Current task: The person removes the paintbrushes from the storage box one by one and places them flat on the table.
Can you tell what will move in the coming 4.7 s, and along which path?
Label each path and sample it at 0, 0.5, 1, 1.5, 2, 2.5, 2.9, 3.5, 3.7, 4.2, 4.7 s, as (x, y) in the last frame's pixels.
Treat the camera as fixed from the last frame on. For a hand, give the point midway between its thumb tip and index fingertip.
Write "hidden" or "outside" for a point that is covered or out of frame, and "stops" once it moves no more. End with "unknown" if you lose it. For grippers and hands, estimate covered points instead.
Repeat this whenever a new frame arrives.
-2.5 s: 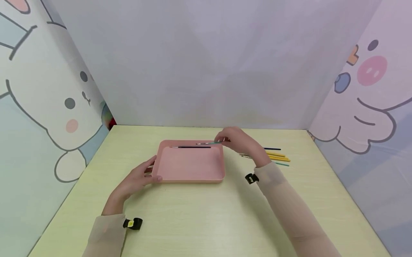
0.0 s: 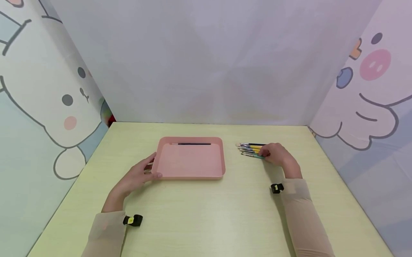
thin dark blue paintbrush: (191, 143) (191, 143) (191, 143) (191, 143) (191, 143) (191, 143) (191, 143) (190, 144) (190, 144) (190, 147) (190, 153)
right hand: (264, 158) (265, 156) (263, 152) (252, 148) (228, 138) (199, 134) (187, 139) (184, 148) (182, 148) (185, 150) (188, 152)

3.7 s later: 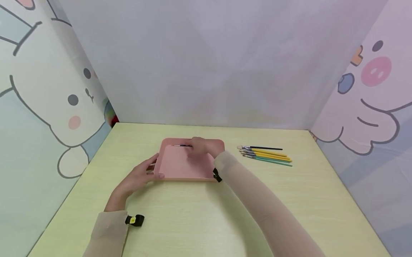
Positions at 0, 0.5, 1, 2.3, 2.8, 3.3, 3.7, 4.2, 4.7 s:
thin dark blue paintbrush: (192, 146) (192, 149) (192, 154) (196, 144) (210, 142) (232, 145) (248, 153) (260, 158) (264, 162)
right hand: (184, 149) (188, 152) (190, 153) (192, 144) (207, 143) (229, 147) (249, 155) (261, 160) (264, 163)

